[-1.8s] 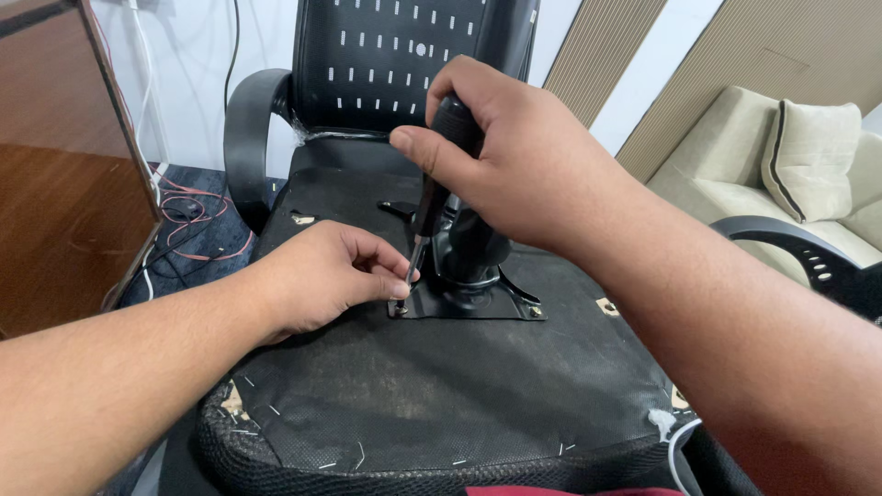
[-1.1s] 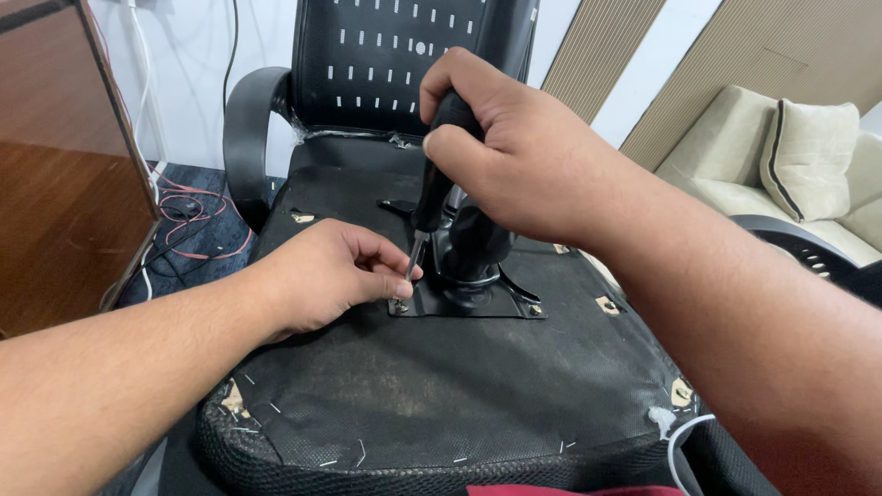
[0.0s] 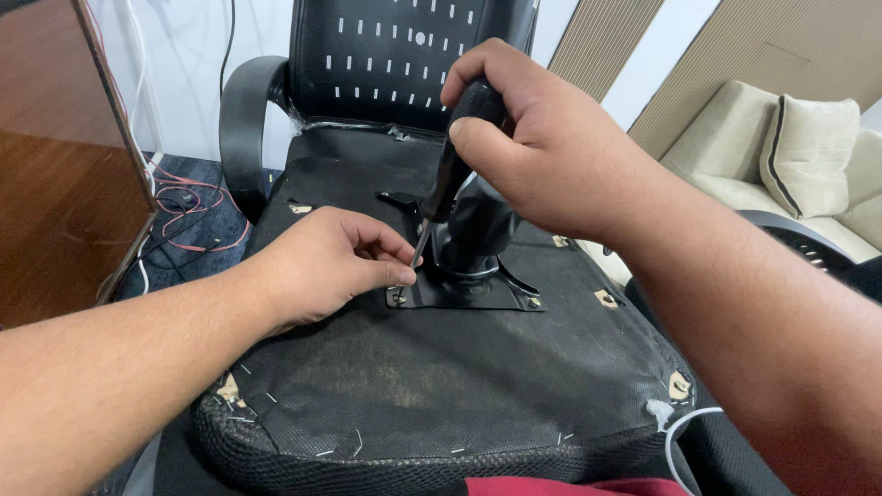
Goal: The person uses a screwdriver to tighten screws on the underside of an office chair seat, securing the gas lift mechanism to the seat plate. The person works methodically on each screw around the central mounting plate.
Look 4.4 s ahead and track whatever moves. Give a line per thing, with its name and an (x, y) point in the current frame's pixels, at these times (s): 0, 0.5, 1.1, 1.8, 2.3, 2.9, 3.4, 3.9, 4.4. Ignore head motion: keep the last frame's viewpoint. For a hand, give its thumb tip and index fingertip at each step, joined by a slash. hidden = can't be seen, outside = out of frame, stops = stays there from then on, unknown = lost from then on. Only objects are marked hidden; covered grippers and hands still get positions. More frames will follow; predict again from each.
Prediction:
left hand: (409, 279)/(412, 268) (415, 280)/(412, 275) (408, 283)/(411, 277) (411, 284)/(405, 281) (414, 287)/(407, 282) (413, 290)/(407, 285) (423, 263)/(414, 283) (415, 254)/(416, 280) (416, 262)/(422, 270)
right hand: (471, 136)/(452, 98) (439, 136)/(424, 104) (415, 136)/(420, 117) (428, 142)/(418, 106) (440, 131)/(426, 92) (421, 128)/(429, 112) (448, 146)/(434, 121) (450, 139)/(436, 109) (451, 140)/(449, 91)

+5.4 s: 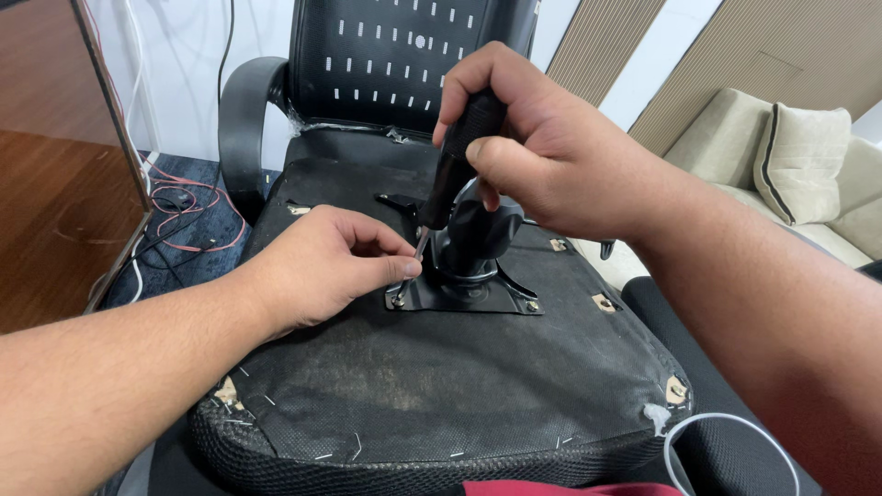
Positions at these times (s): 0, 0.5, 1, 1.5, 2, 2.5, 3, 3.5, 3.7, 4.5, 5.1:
black-handled screwdriver: (440, 203) (498, 145) (513, 198) (522, 242) (529, 276) (543, 282) (527, 296) (521, 303) (520, 302) (539, 279) (536, 279)
small metal screw: (398, 302) (397, 302) (399, 301) (401, 299) (398, 301) (399, 302) (396, 301) (395, 299) (397, 296) (402, 286) (400, 270)
left hand: (415, 270)/(415, 269) (389, 313)/(388, 299) (401, 302)/(384, 302) (388, 301)/(386, 294) (391, 305)/(386, 298) (388, 304)/(383, 298) (391, 305)/(385, 300) (395, 308)/(389, 301) (399, 313)/(396, 298) (401, 290)/(384, 286) (398, 265)/(400, 227)
right hand: (482, 154)/(447, 115) (568, 84)/(550, 43) (573, 137)/(558, 110) (559, 185)/(558, 181) (580, 233)/(595, 235) (610, 248)/(615, 265) (587, 268)/(592, 278) (583, 275)/(583, 291) (582, 274)/(580, 292) (597, 263)/(578, 282) (595, 262)/(582, 283)

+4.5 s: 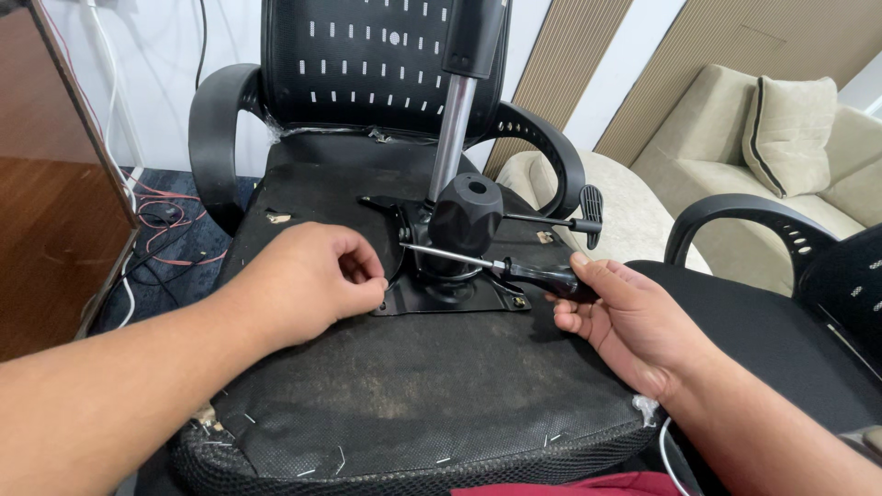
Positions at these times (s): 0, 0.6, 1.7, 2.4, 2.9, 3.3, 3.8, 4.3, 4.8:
black-handled screwdriver: (524, 273) (520, 274) (609, 207) (588, 249) (587, 252) (597, 252) (585, 227) stops
left hand: (383, 293)/(367, 289) (379, 267)/(381, 228) (460, 258)/(480, 197) (543, 285)/(534, 230) (512, 318)/(510, 299) (532, 300)/(525, 260) (512, 297)/(519, 278) (532, 289)/(525, 273) (533, 287)/(525, 269)
right hand: (580, 254)/(563, 274) (578, 253)/(566, 275) (695, 172)/(714, 141) (652, 215)/(645, 205) (652, 220)/(642, 211) (665, 214)/(654, 199) (651, 178)/(636, 154) (654, 193)/(642, 169) (650, 193)/(631, 180)

